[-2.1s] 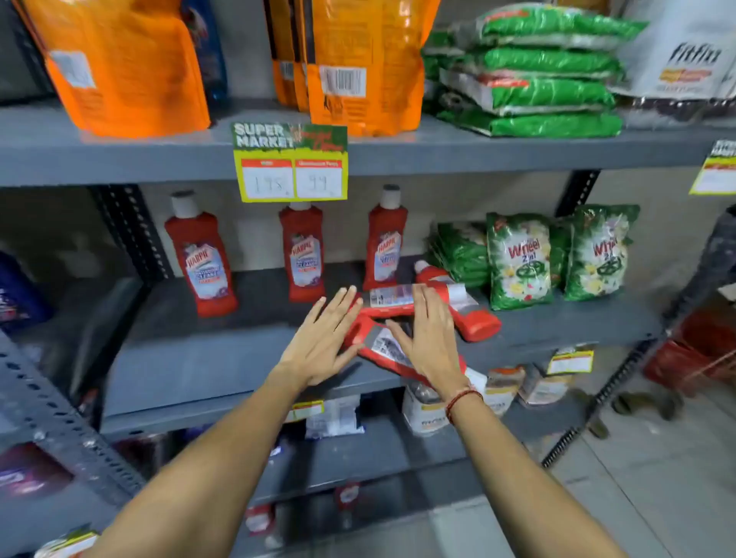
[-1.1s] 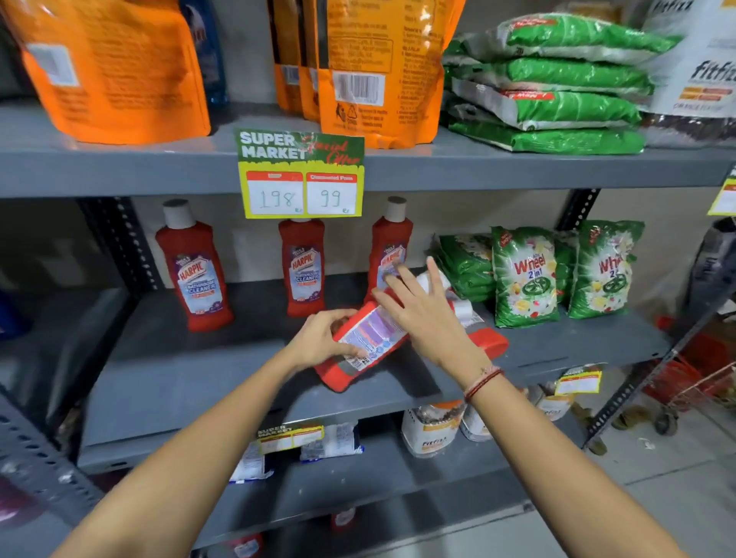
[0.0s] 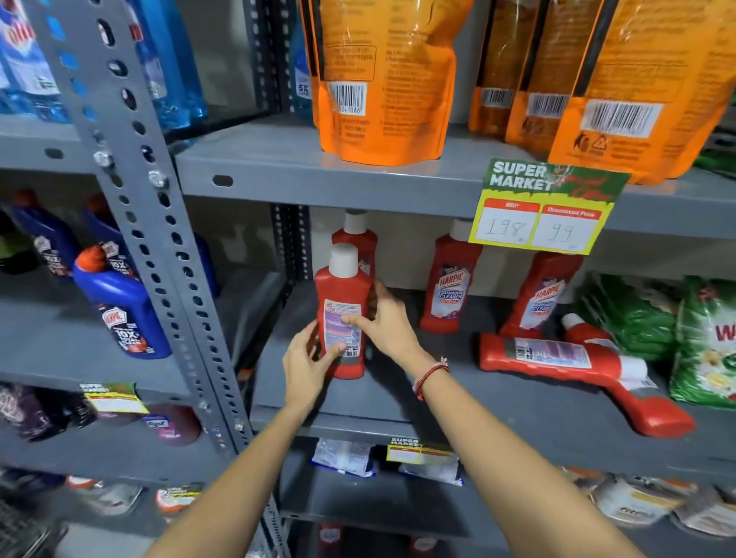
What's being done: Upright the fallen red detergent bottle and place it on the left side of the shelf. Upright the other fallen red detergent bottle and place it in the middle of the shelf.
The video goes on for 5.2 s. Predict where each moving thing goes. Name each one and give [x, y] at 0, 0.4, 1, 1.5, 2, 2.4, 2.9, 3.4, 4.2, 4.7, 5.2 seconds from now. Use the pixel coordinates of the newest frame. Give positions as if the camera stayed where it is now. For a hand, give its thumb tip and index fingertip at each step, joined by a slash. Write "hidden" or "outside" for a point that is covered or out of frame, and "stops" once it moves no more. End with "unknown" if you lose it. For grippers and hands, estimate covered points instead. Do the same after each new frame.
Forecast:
red Harpic bottle with white cap: [559, 358] [559, 358] [559, 358] [559, 358] [564, 356] [565, 352] [482, 317] [460, 319] [464, 322] stops
red Harpic bottle with white cap: [630, 383] [630, 383] [630, 383] [630, 383] [630, 383] [630, 383] [630, 383] [630, 383] [630, 383] [630, 383] [620, 369]
left hand: [343, 345]/[326, 322] [376, 362]/[348, 336] [349, 363]/[341, 336] [336, 354]/[319, 336] [502, 351]/[501, 334] [514, 361]/[508, 334] [471, 360]/[448, 332] [459, 366]/[427, 342] [450, 365]/[444, 343] [447, 364]/[442, 346] [555, 371]/[550, 363]
right hand: [343, 316]/[360, 289] [332, 312]/[354, 306] [351, 354]/[361, 331] [369, 344]/[386, 329] [572, 355]/[569, 374] [567, 355]/[567, 355] [487, 320]/[492, 298] [459, 326]/[462, 300] [457, 341]/[465, 317] [456, 341]/[473, 325] [601, 376]/[653, 369]

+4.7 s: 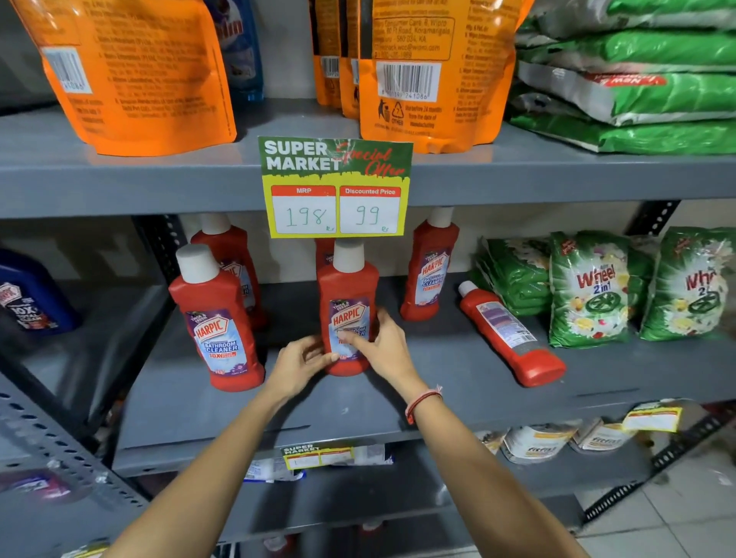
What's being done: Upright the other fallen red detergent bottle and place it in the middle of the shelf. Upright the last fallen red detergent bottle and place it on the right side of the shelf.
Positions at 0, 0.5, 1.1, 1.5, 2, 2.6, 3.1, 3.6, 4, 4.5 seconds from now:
red Harpic bottle with white cap: [509, 333] [509, 327] [506, 329] [482, 300] [459, 307] [462, 308] [460, 305] [461, 311] [476, 337] [478, 344]
left hand: [338, 357]/[334, 339] [438, 346]/[436, 338] [506, 325]/[488, 328] [479, 321]/[468, 295] [450, 324]/[433, 302] [467, 375]/[447, 340] [451, 360]/[444, 338] [444, 370]/[441, 343] [456, 399]/[454, 371] [420, 393]/[406, 372]
right hand: [339, 334]/[359, 314] [487, 339]/[531, 324] [491, 364]/[537, 346] [447, 340]/[487, 313] [431, 345]/[462, 322] [459, 322]/[462, 332] [455, 350]/[458, 325] [454, 359]/[464, 336] [466, 387]/[476, 361] [484, 416]/[489, 411]

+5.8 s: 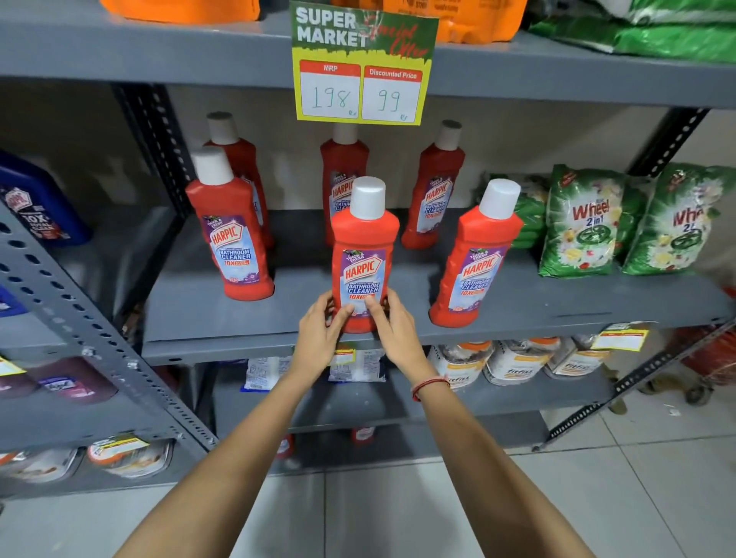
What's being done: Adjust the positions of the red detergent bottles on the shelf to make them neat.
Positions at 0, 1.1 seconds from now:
left hand: [350, 303]/[344, 292] [234, 269]/[222, 255]
right hand: [368, 297]/[370, 288] [250, 257]/[256, 256]

